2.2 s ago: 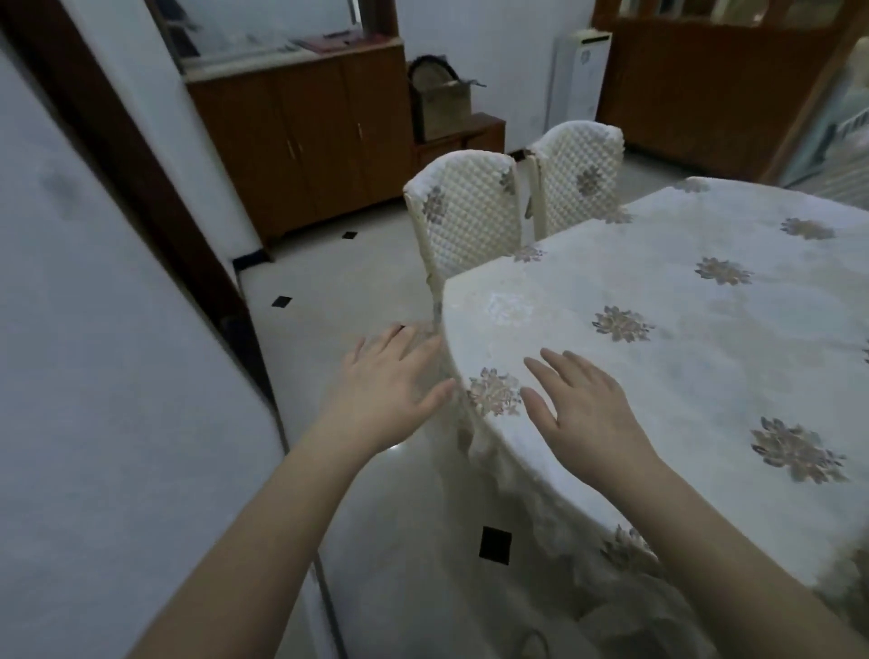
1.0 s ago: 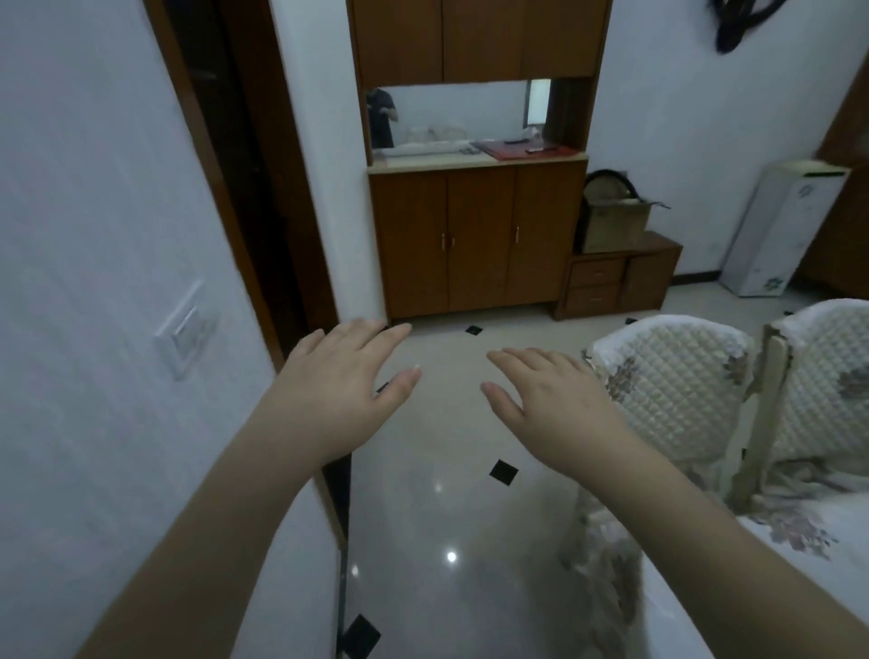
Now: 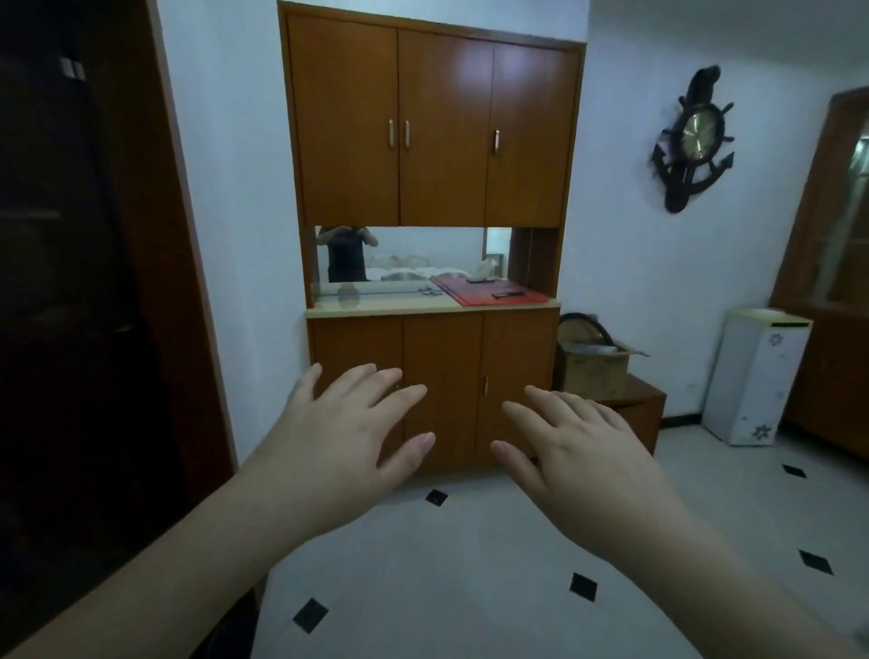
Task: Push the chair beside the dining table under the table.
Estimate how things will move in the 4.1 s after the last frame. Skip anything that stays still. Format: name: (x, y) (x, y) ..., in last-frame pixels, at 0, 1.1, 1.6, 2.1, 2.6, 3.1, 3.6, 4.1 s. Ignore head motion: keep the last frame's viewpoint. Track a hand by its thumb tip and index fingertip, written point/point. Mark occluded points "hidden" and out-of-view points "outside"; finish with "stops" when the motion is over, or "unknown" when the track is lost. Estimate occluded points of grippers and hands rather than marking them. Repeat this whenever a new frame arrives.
left hand: (434, 426)/(429, 369) (630, 309)/(638, 294) (670, 302)/(681, 290) (742, 311)/(759, 302) outside outside outside outside
right hand: (495, 439)/(496, 392) (650, 321)/(664, 312) (688, 314)/(704, 305) (764, 316)/(792, 313) outside outside outside outside

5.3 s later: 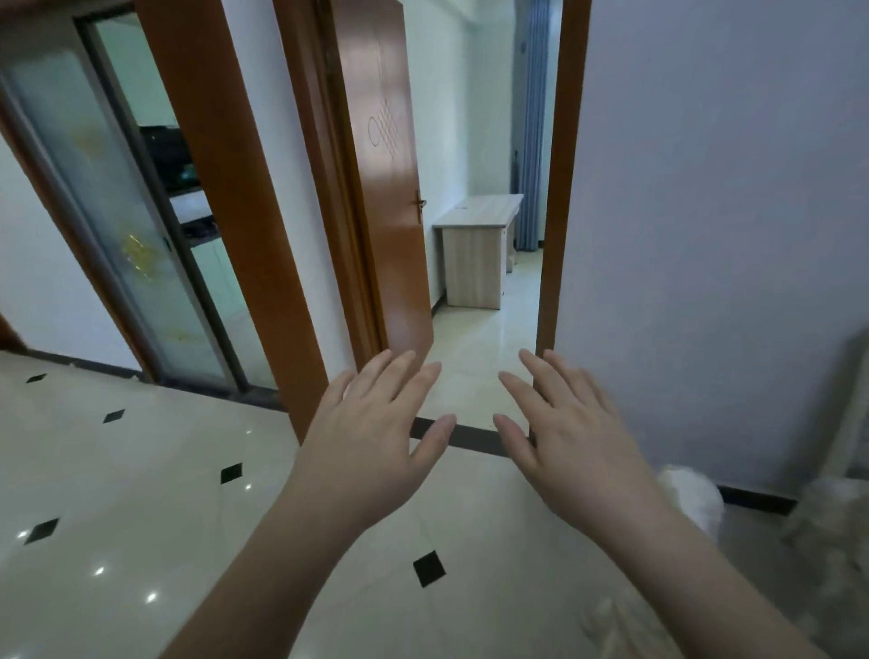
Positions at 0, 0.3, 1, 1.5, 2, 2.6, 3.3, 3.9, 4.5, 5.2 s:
dining chair with cream quilted floral cover: (845, 489) (845, 489) (845, 489) (845, 489) (845, 489) (845, 489) (845, 489) (845, 489) outside outside
left hand: (458, 409)/(442, 349) (504, 331)/(497, 291) (544, 252)/(552, 233) (677, 239)/(693, 225) (752, 235)/(773, 229) (844, 244)/outside outside outside outside outside
right hand: (497, 412)/(498, 365) (541, 330)/(547, 301) (572, 262)/(588, 248) (697, 249)/(717, 237) (779, 247)/(806, 238) (864, 245)/outside outside outside outside outside

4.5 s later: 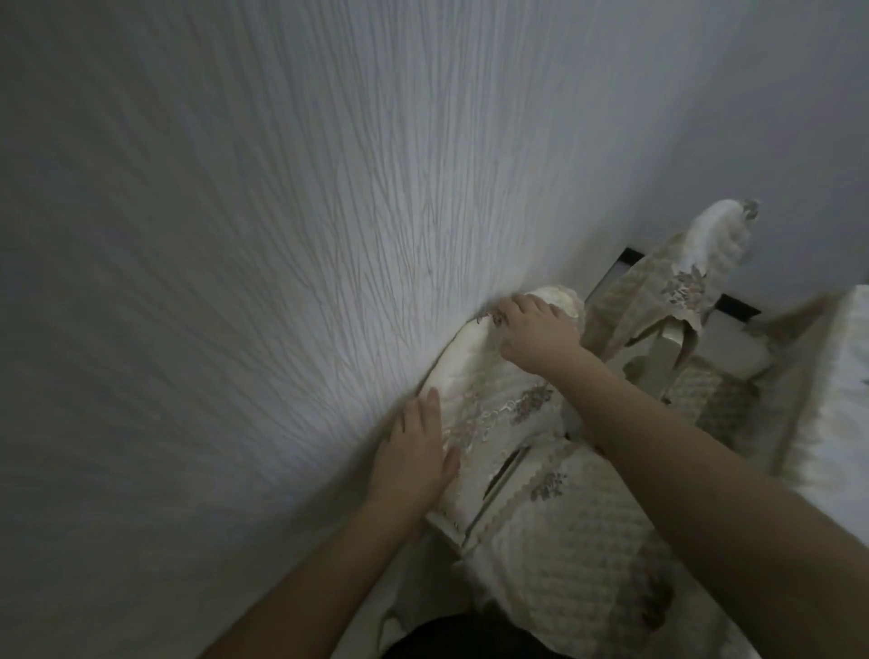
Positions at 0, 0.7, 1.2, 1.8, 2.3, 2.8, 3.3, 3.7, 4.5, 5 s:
dining chair with cream quilted floral cover: (513, 442) (513, 461) (519, 467) (547, 472) (557, 489) (554, 485) (574, 474) (574, 477) (573, 476) (574, 484)
left hand: (460, 442)/(430, 386) (448, 471)/(419, 445) (468, 512)/(442, 463) (510, 510)/(486, 451) (529, 537)/(504, 476) (534, 400)/(518, 427) (566, 446)/(560, 390) (564, 454)/(568, 401) (558, 447)/(557, 393) (562, 456)/(566, 406)
right hand: (505, 340)/(504, 308) (487, 358)/(482, 325) (505, 381)/(498, 343) (554, 382)/(549, 346) (579, 406)/(572, 369) (571, 447)/(595, 390) (475, 522)/(535, 508) (489, 536)/(526, 527) (483, 545)/(535, 523) (482, 551)/(537, 534)

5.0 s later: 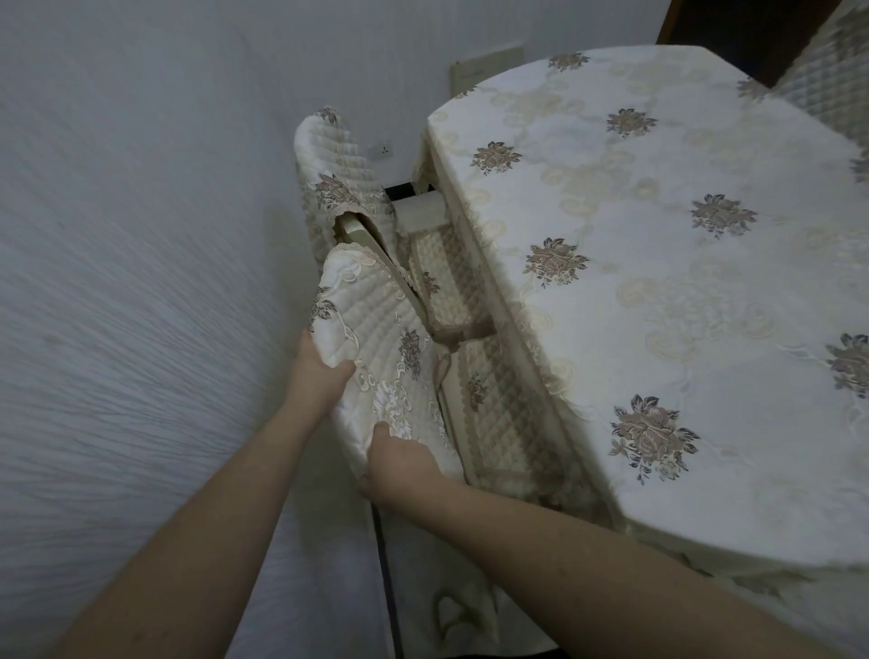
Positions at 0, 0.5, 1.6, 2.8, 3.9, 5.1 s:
dining chair with cream quilted floral cover: (410, 374) (404, 387) (456, 378) outside stops
left hand: (351, 361)/(324, 330) (353, 355)/(324, 327) (373, 417)/(326, 385) (429, 476)/(391, 424) outside unknown
right hand: (362, 472)/(386, 421) (365, 467)/(388, 418) (378, 493)/(394, 466) (527, 464)/(526, 423) outside unknown

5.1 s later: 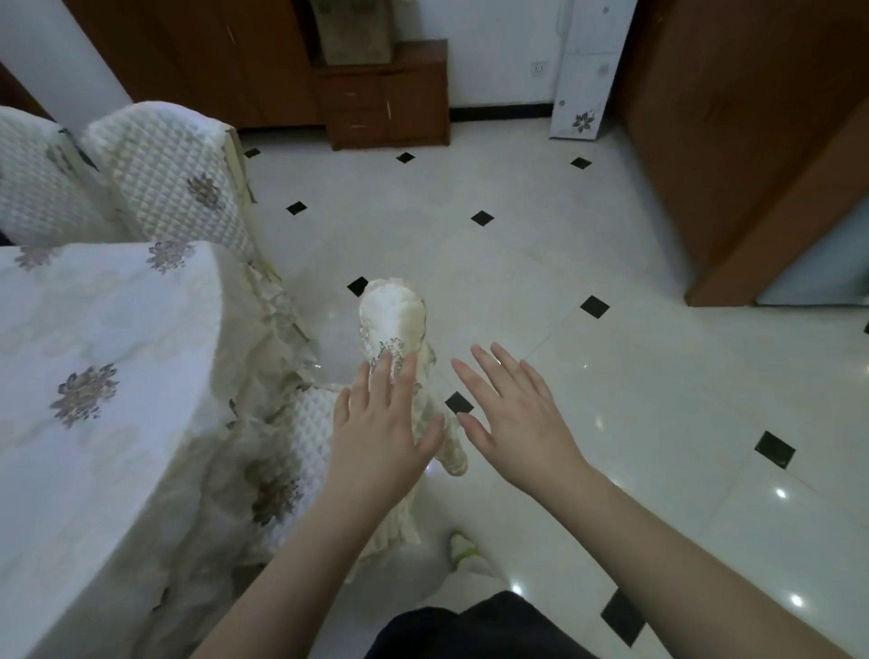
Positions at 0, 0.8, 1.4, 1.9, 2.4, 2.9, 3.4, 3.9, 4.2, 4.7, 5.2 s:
dining chair with cream quilted floral cover: (380, 408) (380, 408) (366, 435) (356, 430) (359, 425) (360, 436) (352, 433) (352, 433) (358, 435) (355, 426) (350, 427)
left hand: (436, 416)/(408, 357) (383, 365)/(315, 349) (397, 468)/(340, 478) (373, 470)/(343, 487) (376, 469)/(343, 476) (378, 489)/(346, 497) (359, 497)/(326, 495) (371, 493)/(317, 490) (374, 466)/(330, 481) (366, 461)/(329, 462) (354, 479)/(325, 466)
right hand: (464, 412)/(460, 360) (394, 347)/(364, 306) (393, 361)/(357, 344) (392, 356)/(359, 349) (393, 325)/(375, 312) (397, 335)/(379, 324) (390, 332)/(375, 324) (399, 346)/(363, 331) (397, 363)/(361, 332) (395, 356)/(361, 327) (387, 353)/(358, 326)

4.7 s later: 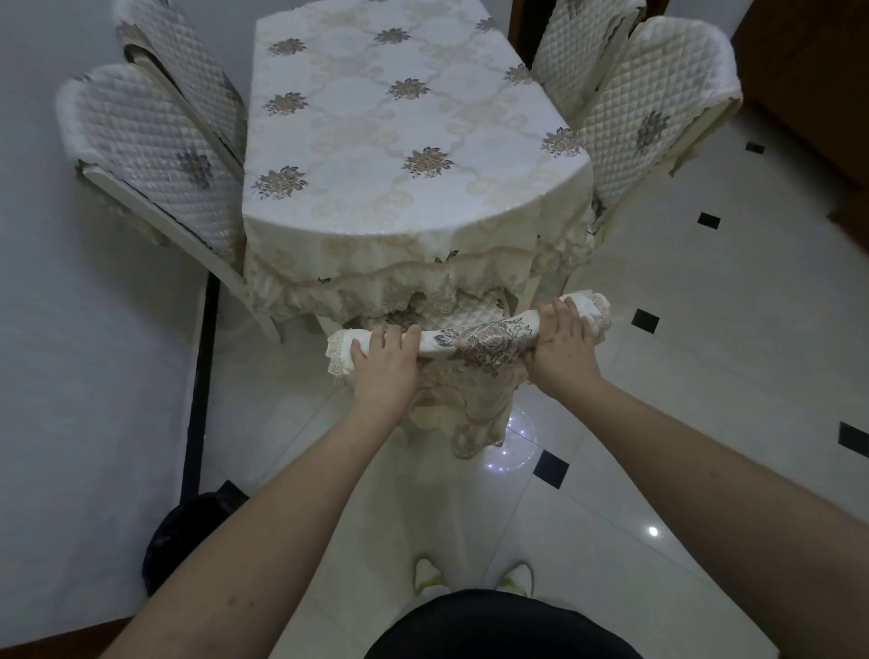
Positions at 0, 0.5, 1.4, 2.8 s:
left hand: (420, 359)/(410, 329) (403, 354)/(407, 328) (401, 345)/(409, 323) (416, 348)/(406, 317)
right hand: (527, 351)/(543, 306) (525, 340)/(542, 303) (525, 332)/(545, 293) (518, 340)/(539, 297)

